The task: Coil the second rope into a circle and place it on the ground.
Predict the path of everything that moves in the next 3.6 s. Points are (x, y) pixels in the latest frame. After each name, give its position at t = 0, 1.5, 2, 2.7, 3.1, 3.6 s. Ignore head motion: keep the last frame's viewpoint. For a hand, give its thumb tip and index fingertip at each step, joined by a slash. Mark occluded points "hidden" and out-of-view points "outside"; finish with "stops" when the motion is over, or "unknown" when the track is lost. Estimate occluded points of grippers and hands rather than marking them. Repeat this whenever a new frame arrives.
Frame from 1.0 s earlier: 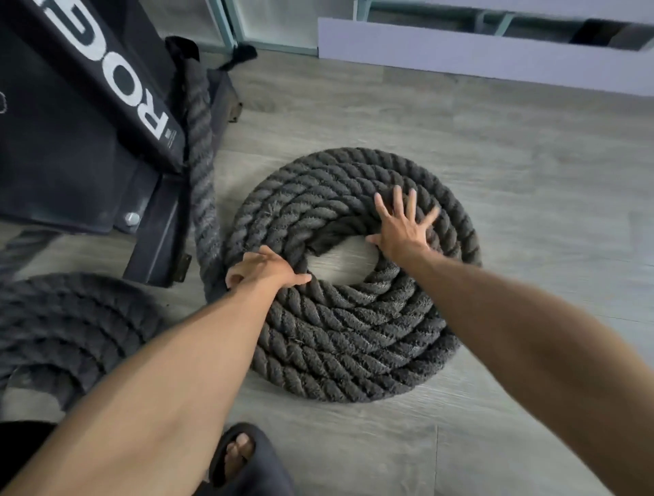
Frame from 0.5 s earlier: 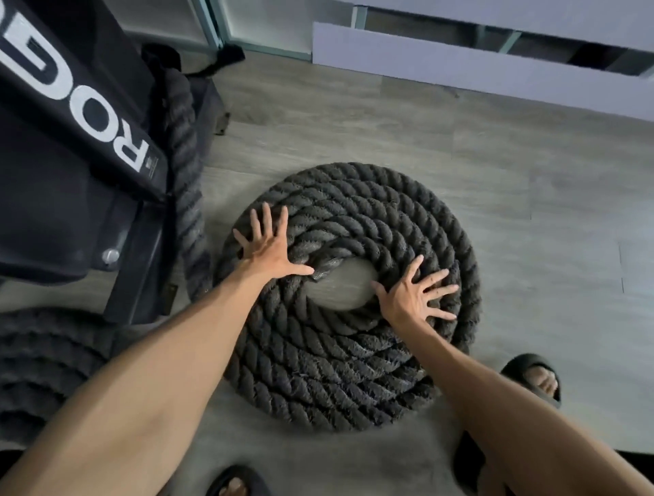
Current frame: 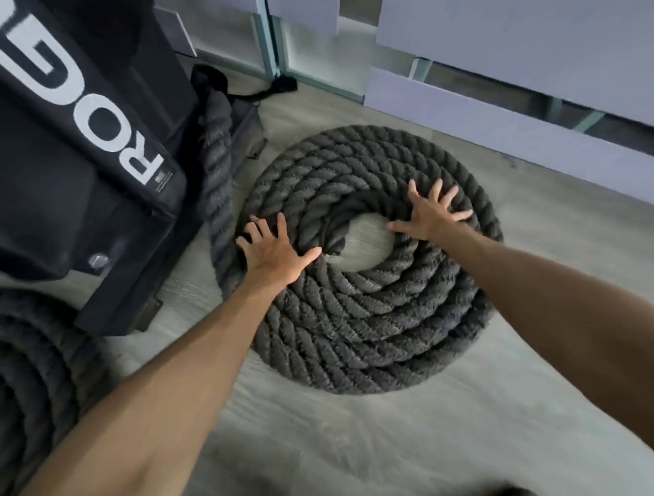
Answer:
coiled black battle rope: (366, 256) (339, 261) stops
coiled black battle rope: (43, 384) outside outside outside outside outside
left hand: (320, 248)/(277, 213) outside outside outside outside outside
right hand: (387, 230)/(410, 185) outside outside outside outside outside/(313, 411)

